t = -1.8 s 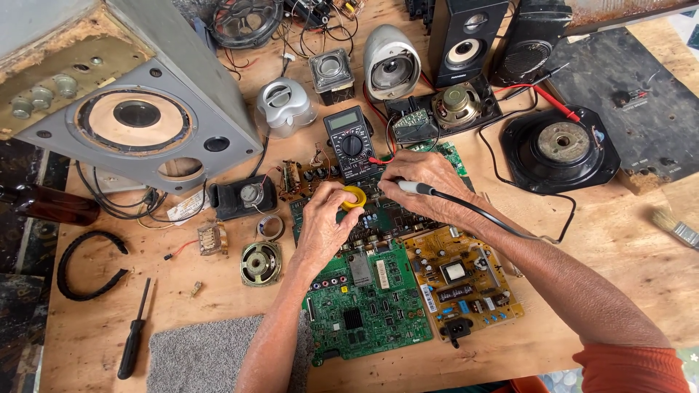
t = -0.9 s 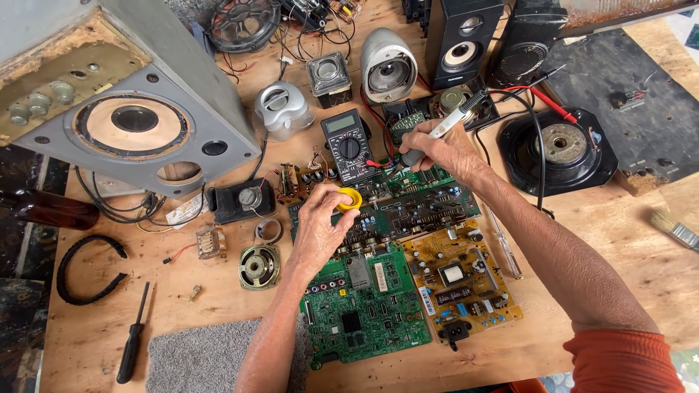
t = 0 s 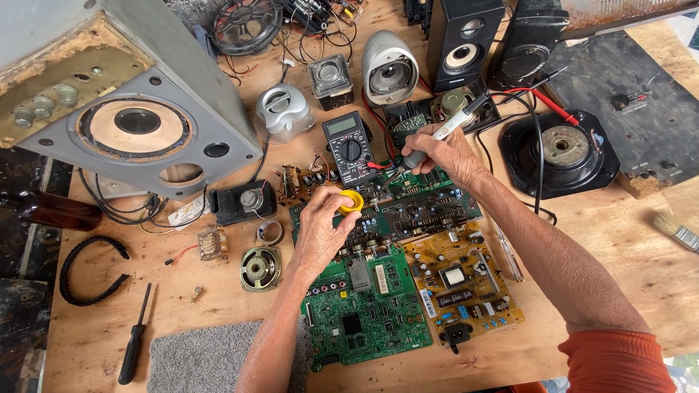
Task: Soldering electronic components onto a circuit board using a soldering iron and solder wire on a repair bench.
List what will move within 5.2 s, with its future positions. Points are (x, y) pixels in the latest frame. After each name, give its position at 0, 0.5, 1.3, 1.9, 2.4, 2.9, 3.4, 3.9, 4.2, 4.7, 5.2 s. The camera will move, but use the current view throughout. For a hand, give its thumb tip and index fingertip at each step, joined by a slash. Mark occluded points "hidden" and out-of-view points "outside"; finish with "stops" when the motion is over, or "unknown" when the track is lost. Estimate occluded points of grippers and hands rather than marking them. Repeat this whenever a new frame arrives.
white and grey corded soldering iron: (436, 138) (438, 139) (443, 143) (445, 146) (442, 149) (436, 151) stops

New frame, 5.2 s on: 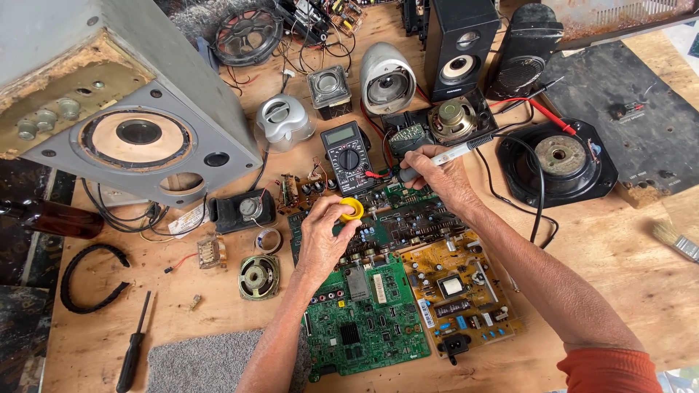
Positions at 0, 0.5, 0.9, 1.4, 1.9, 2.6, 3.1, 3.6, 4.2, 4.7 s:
white and grey corded soldering iron: (431, 162) (431, 162) (430, 162) (427, 164) (424, 168) (424, 176) (420, 180) (422, 182) (410, 193) (409, 194)
yellow solder wire spool: (349, 210) (350, 210) (348, 210) (346, 210) (340, 210) (329, 215) (324, 226) (328, 233) stops
left hand: (360, 219)/(352, 213) (359, 219)/(351, 213) (358, 218)/(350, 213) (356, 219)/(349, 208) (348, 220)/(342, 209) (339, 226)/(327, 211) (334, 235)/(321, 225) (335, 243)/(324, 232) (340, 247)/(331, 233) (340, 246)/(331, 235)
right hand: (406, 154)/(402, 165) (406, 155)/(402, 166) (405, 155)/(402, 166) (399, 158)/(397, 169) (394, 172)/(400, 168) (408, 175)/(408, 171) (409, 177)/(408, 175) (411, 180)/(408, 179) (393, 193)/(394, 189) (391, 195)/(394, 191)

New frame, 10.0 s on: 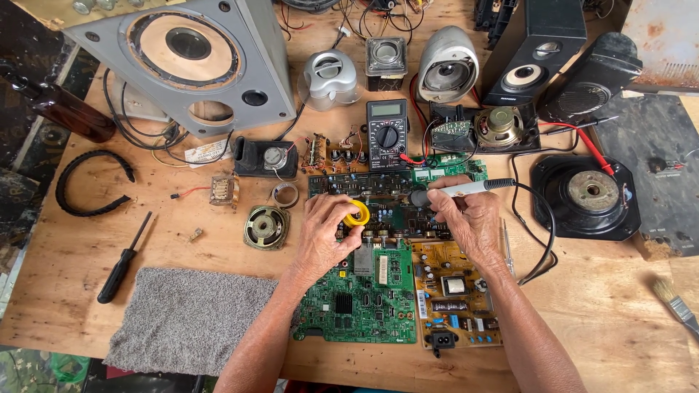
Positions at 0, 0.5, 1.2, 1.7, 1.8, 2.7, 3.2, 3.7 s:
white and grey corded soldering iron: (446, 192) (446, 193) (440, 197) (433, 203) (432, 204) stops
yellow solder wire spool: (356, 214) (355, 214) (341, 215) stops
left hand: (358, 226)/(356, 213) (356, 227)/(355, 212) (345, 229)/(342, 211) stops
right hand: (428, 188)/(430, 187) (425, 188)/(428, 188) (420, 193)/(420, 192) (416, 201)/(419, 196) (418, 202)/(420, 197) (416, 207)/(421, 199) (411, 201)/(416, 206) (416, 207)/(415, 214)

